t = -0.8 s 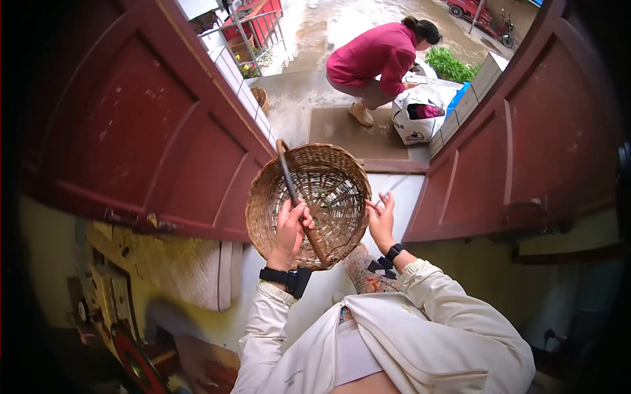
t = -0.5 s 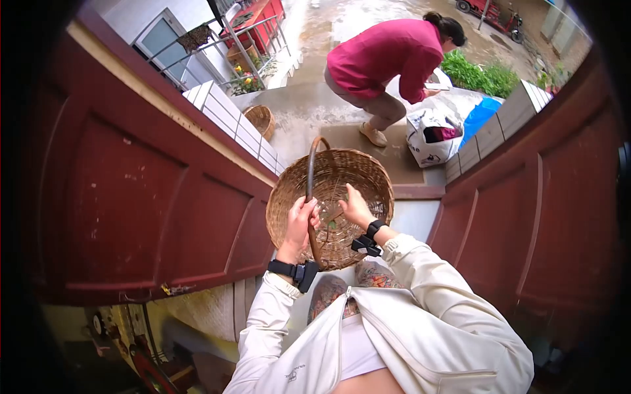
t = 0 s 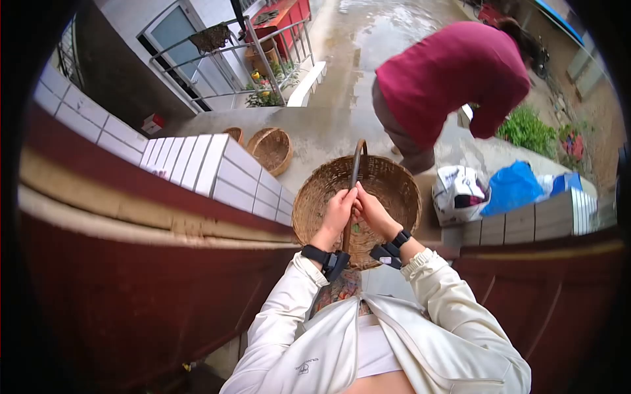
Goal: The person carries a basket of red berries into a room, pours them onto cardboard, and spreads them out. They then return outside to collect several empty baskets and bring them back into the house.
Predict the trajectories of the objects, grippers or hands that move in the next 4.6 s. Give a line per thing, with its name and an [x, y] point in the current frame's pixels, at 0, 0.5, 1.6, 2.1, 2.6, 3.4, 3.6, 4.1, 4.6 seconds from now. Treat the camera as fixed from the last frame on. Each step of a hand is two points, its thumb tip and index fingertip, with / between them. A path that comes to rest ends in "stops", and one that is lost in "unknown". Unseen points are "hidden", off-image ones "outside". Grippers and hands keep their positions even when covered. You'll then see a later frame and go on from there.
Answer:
dark brown round wicker basket: [357, 209] [299, 95] [300, 105] [292, 90] [283, 76] [277, 114] [289, 113] [302, 110] [325, 83]
light tan round wicker basket with wire hook: [269, 152] [269, 152] [264, 148] [253, 111] [262, 98] [299, 95] [312, 89] [338, 89] [361, 73]
orange oval woven basket: [233, 136] [233, 136] [233, 136] [233, 136] [233, 136] [233, 136] [221, 140] [224, 131] [240, 102]
left hand: [353, 189]/[357, 198] [291, 89]/[293, 102] [262, 143]/[259, 146] [250, 101]/[249, 106] [274, 73]/[271, 79] [218, 143]/[220, 146] [217, 144]/[222, 150] [212, 139]/[212, 142] [225, 108]/[229, 111]
right hand: [358, 184]/[352, 203] [311, 80]/[306, 87] [313, 86]/[313, 90] [294, 90]/[296, 94] [274, 86]/[273, 91] [298, 79]/[298, 83] [307, 72]/[305, 78] [332, 76]/[330, 86] [363, 64]/[358, 69]

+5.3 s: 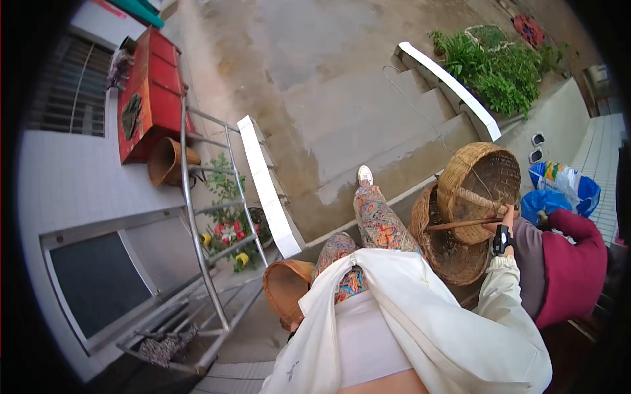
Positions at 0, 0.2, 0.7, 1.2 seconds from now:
dark brown round wicker basket: [449, 246] [442, 209] [428, 124] [417, 61]
light tan round wicker basket with wire hook: [478, 190] [467, 161] [450, 92] [433, 43]
orange oval woven basket: [289, 291] [285, 255] [278, 151] [276, 80]
left hand: [290, 315]/[295, 312] [286, 273]/[290, 270] [271, 152]/[275, 149] [267, 74]/[267, 74]
right hand: [508, 203]/[498, 214] [494, 167]/[481, 178] [474, 100]/[469, 106] [451, 45]/[448, 49]

